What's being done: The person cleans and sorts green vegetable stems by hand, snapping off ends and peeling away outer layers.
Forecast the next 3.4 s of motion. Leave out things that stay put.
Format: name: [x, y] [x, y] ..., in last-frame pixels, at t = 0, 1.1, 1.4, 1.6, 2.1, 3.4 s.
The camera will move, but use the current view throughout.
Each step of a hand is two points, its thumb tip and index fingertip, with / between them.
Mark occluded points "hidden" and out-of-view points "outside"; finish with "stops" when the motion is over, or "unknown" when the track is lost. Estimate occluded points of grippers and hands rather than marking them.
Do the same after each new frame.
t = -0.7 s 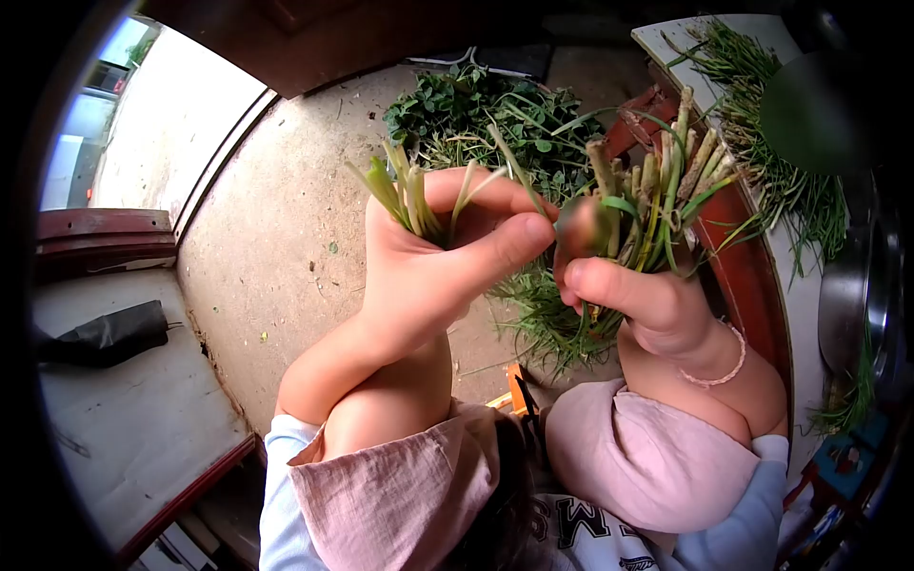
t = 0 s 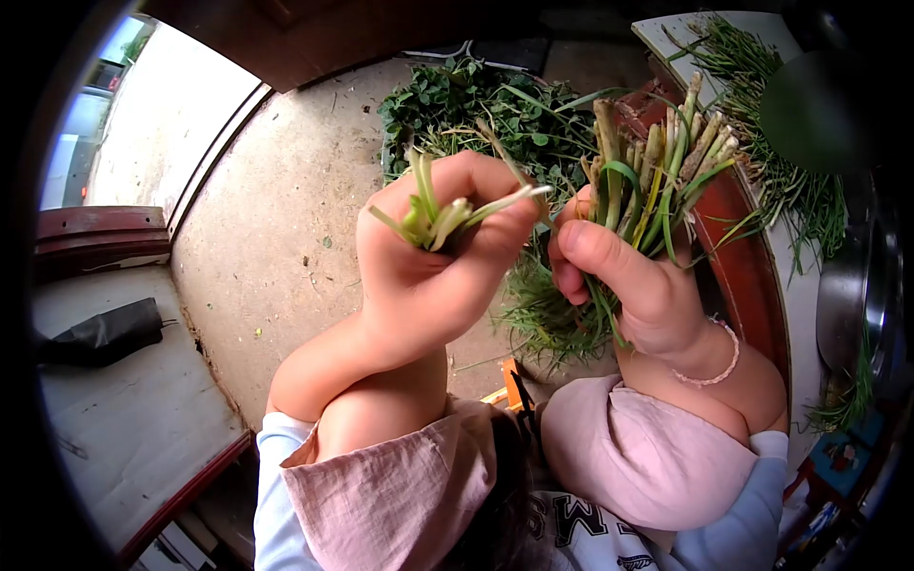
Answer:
small bunch of trimmed green stems: [433, 228] [425, 191] [454, 194] [460, 193] [422, 190] [431, 194]
large bunch of green stems with brownish ends: [638, 228] [637, 217] [600, 217] [595, 211] [634, 230] [617, 222]
single thin green stem: [514, 168] [557, 154] hidden hidden hidden [555, 204]
left hand: [516, 197]/[518, 214] [480, 148]/[501, 134] [521, 171]/[530, 149] [514, 152]/[533, 159] [366, 107]/[432, 107] [503, 174]/[506, 166]
right hand: [568, 229]/[560, 246] [593, 192]/[578, 213] [544, 205]/[529, 206] [544, 198]/[521, 181] [619, 155]/[597, 172] [575, 228]/[545, 223]

